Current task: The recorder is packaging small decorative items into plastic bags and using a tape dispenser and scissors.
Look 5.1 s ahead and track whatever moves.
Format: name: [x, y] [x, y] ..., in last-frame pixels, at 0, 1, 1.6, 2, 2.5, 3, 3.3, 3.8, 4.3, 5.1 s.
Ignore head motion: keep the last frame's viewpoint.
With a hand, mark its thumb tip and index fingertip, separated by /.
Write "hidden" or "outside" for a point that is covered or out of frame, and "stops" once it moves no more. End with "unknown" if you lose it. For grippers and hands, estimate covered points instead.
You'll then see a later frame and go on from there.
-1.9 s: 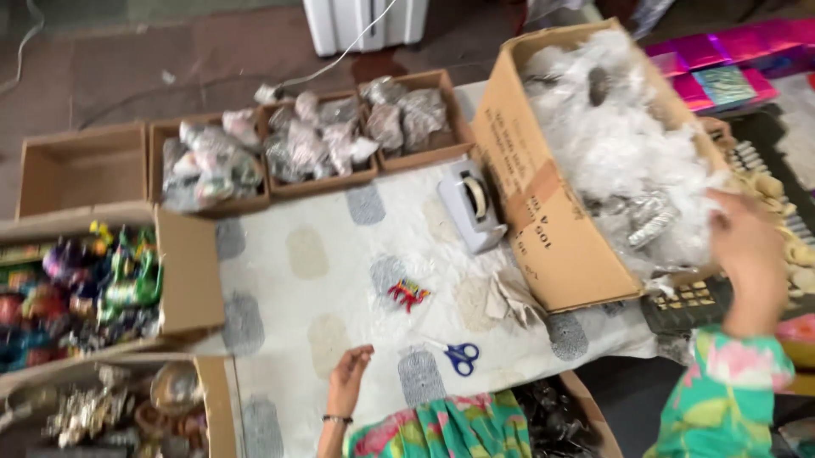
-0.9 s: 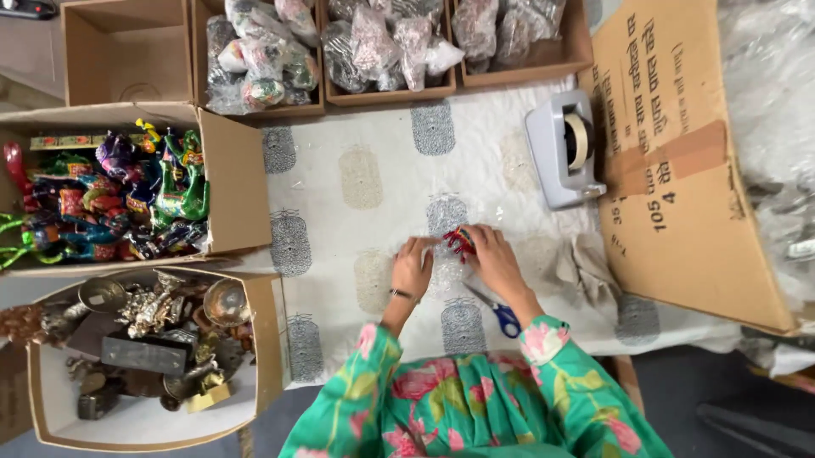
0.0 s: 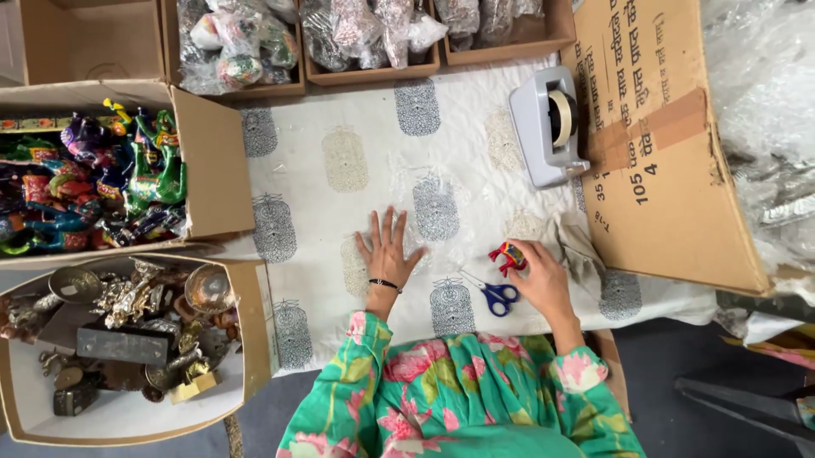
small red painted animal figurine: [509, 257] [428, 205] [431, 224] [431, 224] [429, 224] [443, 233] [441, 243] [444, 243] [443, 248] [443, 252]
blue-handled scissors: [492, 293] [492, 293] [490, 303] [521, 256] [547, 290] stops
left hand: [424, 250]/[403, 213] [434, 296]/[436, 266] [433, 295]/[435, 266] [431, 291]/[436, 265] [426, 288]/[433, 268] [438, 303]/[445, 276] [442, 304]/[445, 276] [431, 290]/[437, 276] [435, 273]/[432, 267] [438, 252]/[432, 246]
right hand: [510, 270]/[510, 239] [435, 220]/[428, 195] [461, 265]/[469, 244] [518, 261]/[527, 243] [431, 233]/[432, 201] [458, 234]/[451, 221] [451, 232]/[441, 223] [456, 235]/[448, 227] [450, 282]/[455, 247] [453, 249]/[459, 245]

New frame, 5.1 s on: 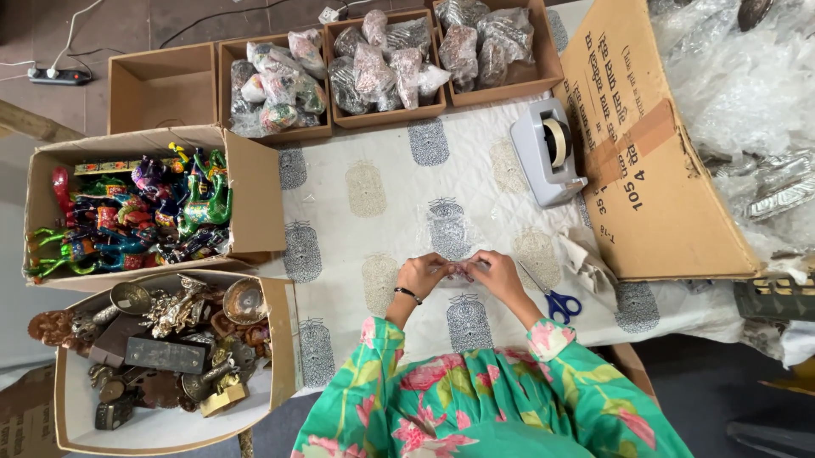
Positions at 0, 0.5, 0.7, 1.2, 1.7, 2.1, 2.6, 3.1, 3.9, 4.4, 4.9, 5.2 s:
left hand: [451, 269]/[446, 264] [456, 287]/[456, 263] [454, 282]/[457, 263] [453, 277]/[452, 261] [448, 273]/[445, 258] [415, 281]/[415, 271] [458, 293]/[450, 256] [459, 294]/[451, 254] [441, 277]/[437, 251] [434, 265]/[432, 261] [432, 262]/[427, 266] [433, 262]/[426, 269]
right hand: [465, 266]/[471, 263] [465, 263]/[468, 260] [471, 260]/[472, 253] [468, 276]/[466, 259] [460, 266]/[465, 258] [459, 266]/[467, 259] [460, 261]/[467, 258] [488, 262]/[492, 238] [466, 272]/[461, 246] [463, 258]/[465, 248] [459, 252]/[470, 250] [458, 252]/[471, 251]

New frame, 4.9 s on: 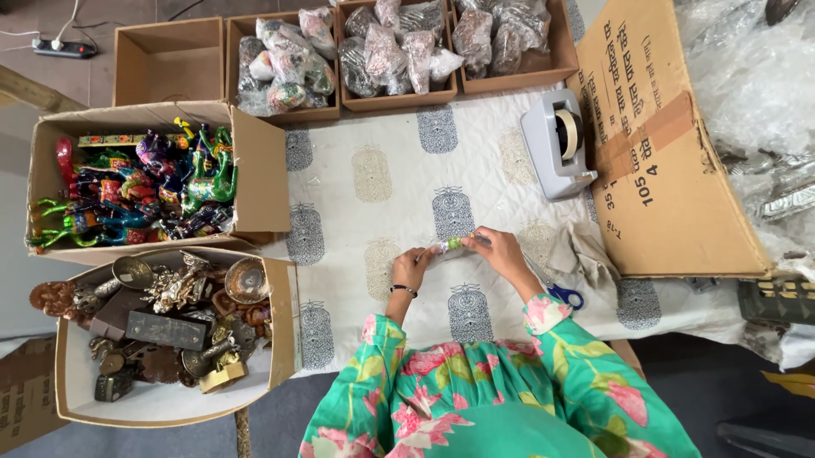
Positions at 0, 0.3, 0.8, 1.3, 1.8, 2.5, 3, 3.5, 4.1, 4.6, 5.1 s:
small red painted animal figurine: [452, 244] [452, 245] [453, 247] [453, 252] [453, 252] [446, 248] [439, 234] [445, 228] [432, 251] stops
clear plastic wrap: [450, 247] [451, 249] [452, 252] [452, 258] [452, 259] [449, 254] [436, 237] [442, 236] [435, 259] stops
left hand: [435, 249]/[429, 253] [436, 250]/[429, 256] [437, 251]/[413, 239] [439, 254]/[425, 253] [435, 256]/[424, 253] [441, 251]/[417, 244] [437, 260]/[438, 244] [426, 257]/[416, 244] [436, 248]/[428, 248] stops
right hand: [462, 241]/[474, 239] [462, 240]/[475, 240] [460, 238]/[473, 243] [460, 242]/[470, 241] [459, 241]/[468, 235] [462, 247]/[469, 238] [451, 242]/[453, 233] [460, 244]/[460, 227] [454, 267]/[461, 256] [466, 255]/[469, 245] [459, 269]/[466, 262]

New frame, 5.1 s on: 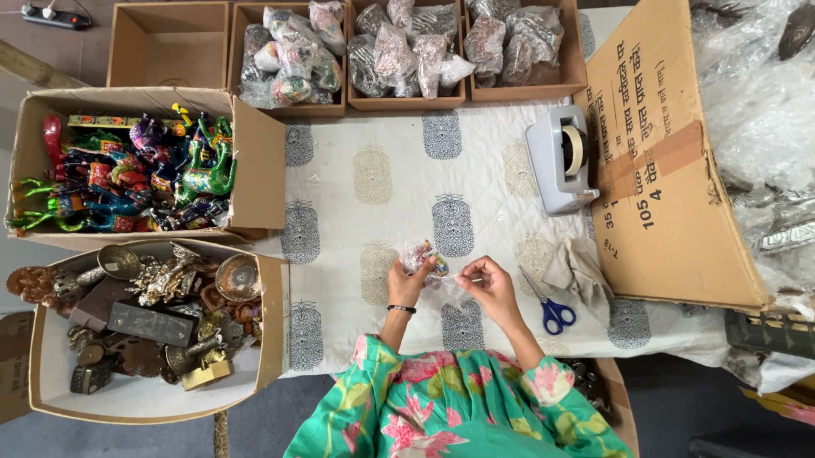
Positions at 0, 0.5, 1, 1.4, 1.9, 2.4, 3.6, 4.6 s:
small red painted animal figurine: [430, 265] [443, 267] [447, 273] [446, 263] [444, 263] [447, 261] [452, 263] hidden
clear plastic wrap: [436, 274] [449, 282] [453, 288] [453, 281] [448, 279] [448, 273] [458, 274] [470, 288]
left hand: [434, 259]/[424, 257] [452, 272]/[425, 255] [452, 274]/[447, 265] [453, 269]/[440, 259] [446, 266]/[434, 257] [446, 268]/[441, 274] [446, 274]/[448, 243] [469, 285]/[468, 255]
right hand: [459, 280]/[467, 274] [461, 276]/[462, 272] [460, 272]/[465, 271] [465, 268]/[471, 264] [457, 273]/[456, 270] [463, 274]/[464, 271] [466, 267]/[462, 262] [471, 268]/[463, 263]

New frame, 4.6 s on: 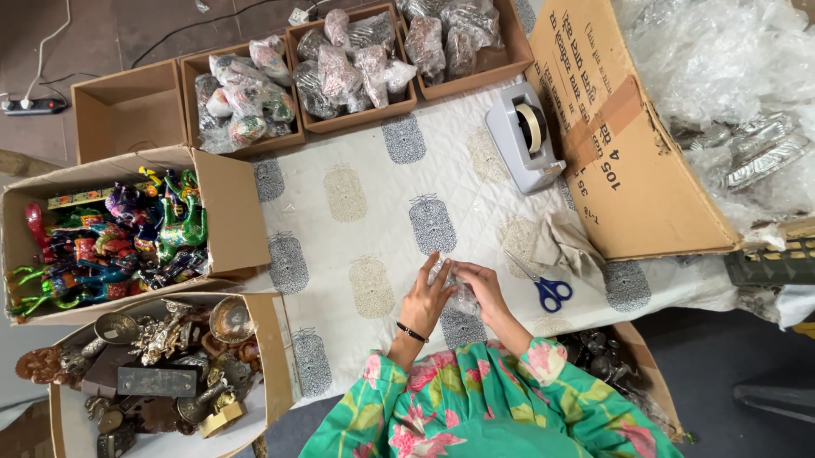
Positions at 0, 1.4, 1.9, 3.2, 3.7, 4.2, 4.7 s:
clear plastic wrap: [460, 290] [436, 283] [426, 281] [441, 279] [445, 277] [440, 278] [451, 277]
left hand: [456, 287]/[448, 259] [448, 297]/[431, 265] [441, 285]/[408, 257] [449, 287]/[417, 261] [441, 281]/[435, 279] [442, 277]/[438, 276] [433, 277]/[440, 274]
right hand: [458, 269]/[451, 266] [438, 286]/[437, 259] [445, 276]/[446, 269] [464, 260]/[461, 250] [457, 280]/[459, 272] [450, 278]/[455, 273] [456, 282]/[453, 260]

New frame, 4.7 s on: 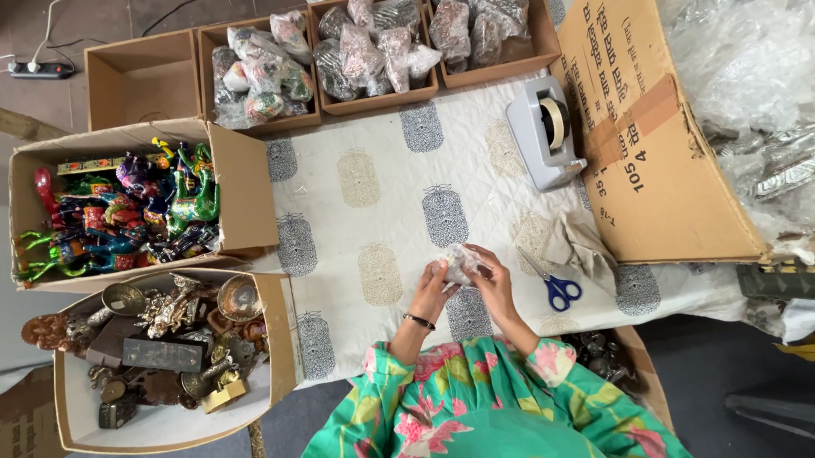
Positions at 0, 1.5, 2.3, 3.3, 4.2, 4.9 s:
left hand: [439, 264]/[447, 262] [442, 272]/[449, 262] [462, 281]/[463, 266] [442, 275]/[450, 249] [447, 277]/[459, 257] [440, 263]/[447, 264]
right hand: [464, 270]/[462, 248] [461, 288]/[464, 252] [473, 274]/[481, 262] [463, 280]/[462, 253] [464, 280]/[460, 254] [466, 279]/[462, 272]

